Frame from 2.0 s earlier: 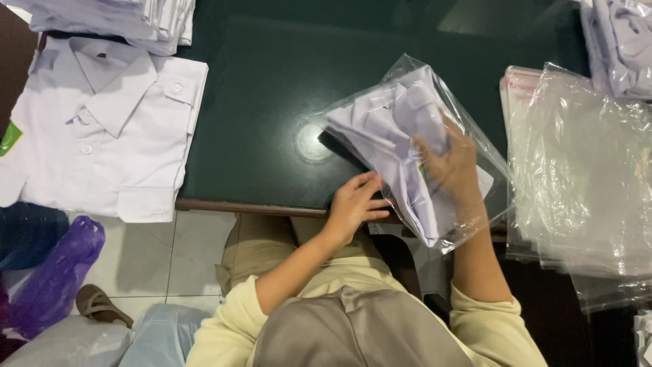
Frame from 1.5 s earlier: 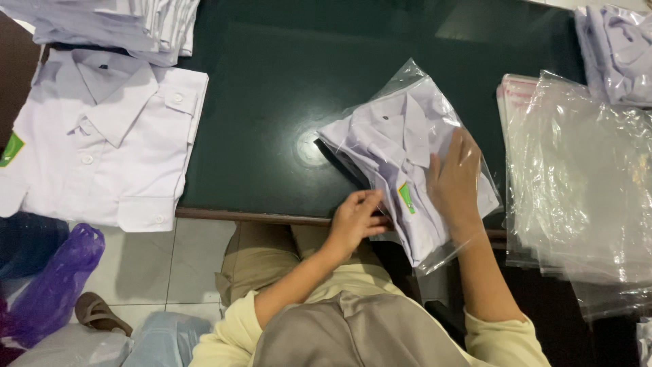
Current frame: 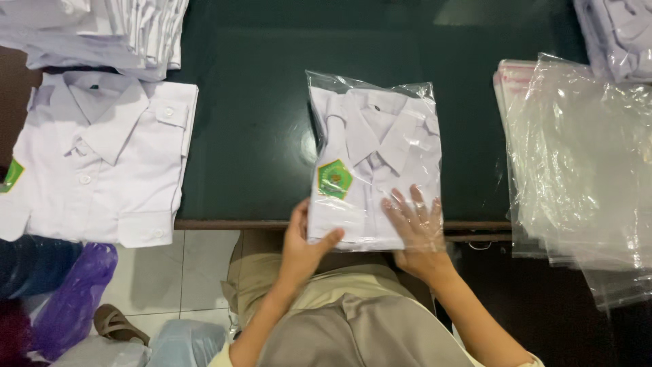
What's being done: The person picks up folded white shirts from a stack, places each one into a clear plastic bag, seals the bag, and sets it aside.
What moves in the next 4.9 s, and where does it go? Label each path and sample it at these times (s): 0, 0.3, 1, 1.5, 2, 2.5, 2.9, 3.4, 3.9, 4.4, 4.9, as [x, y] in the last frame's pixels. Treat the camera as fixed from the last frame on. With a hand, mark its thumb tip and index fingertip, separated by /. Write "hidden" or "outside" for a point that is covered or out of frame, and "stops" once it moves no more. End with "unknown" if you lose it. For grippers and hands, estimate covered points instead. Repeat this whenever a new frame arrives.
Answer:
folded white shirt with green badge: [376, 169] [373, 167] [368, 154] [370, 155] [366, 145] [365, 142] [374, 140] [365, 132] [362, 137] stops
clear plastic bag: [376, 164] [374, 163] [368, 157] [370, 157] [366, 147] [365, 144] [374, 143] [365, 136] [363, 142] stops
left hand: [349, 239]/[316, 206] [365, 255]/[333, 215] [345, 229]/[321, 205] [337, 237]/[326, 223] [375, 251]/[379, 236] [370, 254]/[371, 237] [375, 252]/[375, 241] [372, 244]/[376, 230] [368, 248]/[375, 233] [381, 263]/[384, 231] [364, 248]/[377, 227]
right hand: [390, 245]/[378, 210] [406, 243]/[363, 214] [381, 233]/[366, 193] [400, 227]/[362, 204] [378, 229]/[369, 191] [372, 211]/[367, 179] [366, 217]/[361, 181] [360, 201]/[355, 166] [349, 187]/[350, 150] [356, 289]/[344, 274] [285, 154]/[289, 109]

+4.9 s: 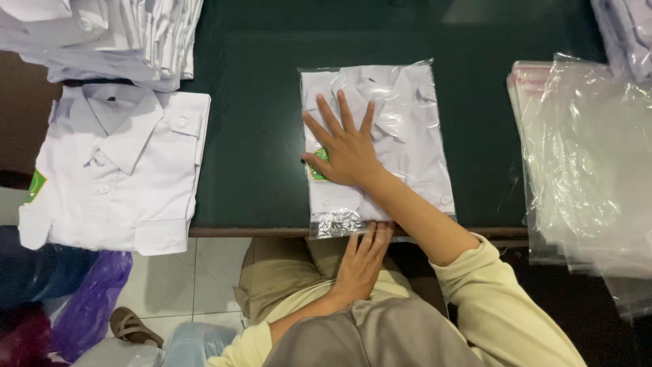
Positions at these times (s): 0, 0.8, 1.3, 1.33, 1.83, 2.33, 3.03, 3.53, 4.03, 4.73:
folded white shirt with green badge: [377, 143] [377, 143] [377, 143] [377, 143] [394, 208] [529, 182] [375, 110] [376, 106] [381, 100] [382, 98]
clear plastic bag: [377, 148] [377, 148] [377, 148] [377, 148] [396, 213] [529, 182] [376, 117] [376, 113] [382, 106] [382, 104]
left hand: [379, 254]/[392, 233] [377, 254]/[392, 233] [319, 252]/[318, 242] [312, 247]/[306, 234] [326, 291]/[332, 294] [294, 274]/[303, 275] [304, 261]/[310, 256] [405, 195]/[429, 169] [407, 179]/[429, 169] [387, 200]/[382, 189]
right hand: [300, 161]/[303, 116] [387, 180]/[406, 141] [376, 249]/[377, 209] [383, 247]/[376, 209] [493, 279]/[455, 243] [624, 165]/[599, 145] [385, 228]/[376, 214] [446, 201]/[439, 187] [447, 201]/[441, 190] [462, 187]/[456, 190]

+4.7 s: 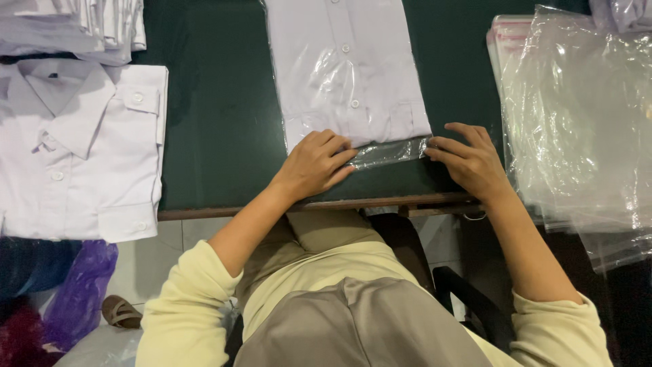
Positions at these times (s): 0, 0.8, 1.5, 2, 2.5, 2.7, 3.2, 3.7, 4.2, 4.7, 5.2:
folded white shirt with green badge: [348, 63] [344, 62] [344, 85] [344, 84] [339, 86] [342, 89] [341, 85] [345, 90] [342, 86] [344, 88] [341, 137]
clear plastic bag: [349, 69] [344, 62] [344, 85] [344, 84] [339, 86] [342, 89] [341, 85] [345, 90] [343, 86] [344, 88] [341, 137]
left hand: [358, 172]/[353, 161] [343, 156]/[347, 155] [362, 162]/[350, 167] [359, 156]/[355, 164] [352, 172]/[349, 158] [319, 202]/[311, 178] [294, 175]/[290, 189] [292, 163]/[287, 153] [369, 150]/[375, 120] [360, 161]/[369, 132] [331, 235]/[350, 217]
right hand: [435, 154]/[430, 157] [433, 133]/[433, 137] [428, 145]/[436, 143] [373, 176]/[369, 138] [386, 142]/[381, 113] [387, 144]/[381, 115] [386, 145]/[381, 115] [387, 145]/[381, 116] [390, 145]/[382, 117] [392, 152]/[383, 125] [390, 205]/[378, 176]

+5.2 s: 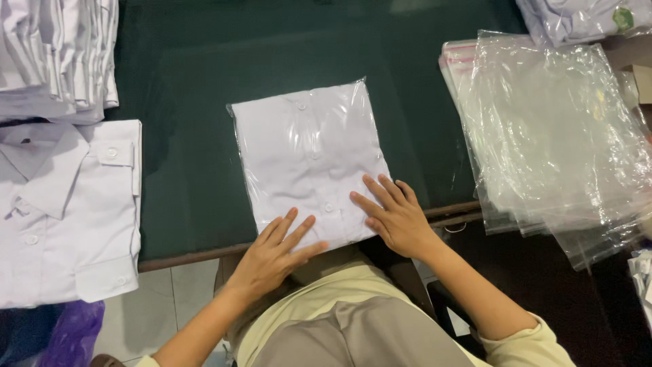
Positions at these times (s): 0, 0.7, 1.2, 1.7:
folded white shirt with green badge: [313, 168] [312, 173] [314, 180] [362, 172]
clear plastic bag: [313, 168] [312, 173] [314, 180] [362, 172]
left hand: [312, 266]/[329, 246] [282, 257]/[309, 249] [276, 268]/[303, 248] [231, 167]/[242, 146]
right hand: [367, 228]/[353, 202] [382, 259]/[360, 231] [401, 228]/[366, 240] [482, 159]/[456, 157]

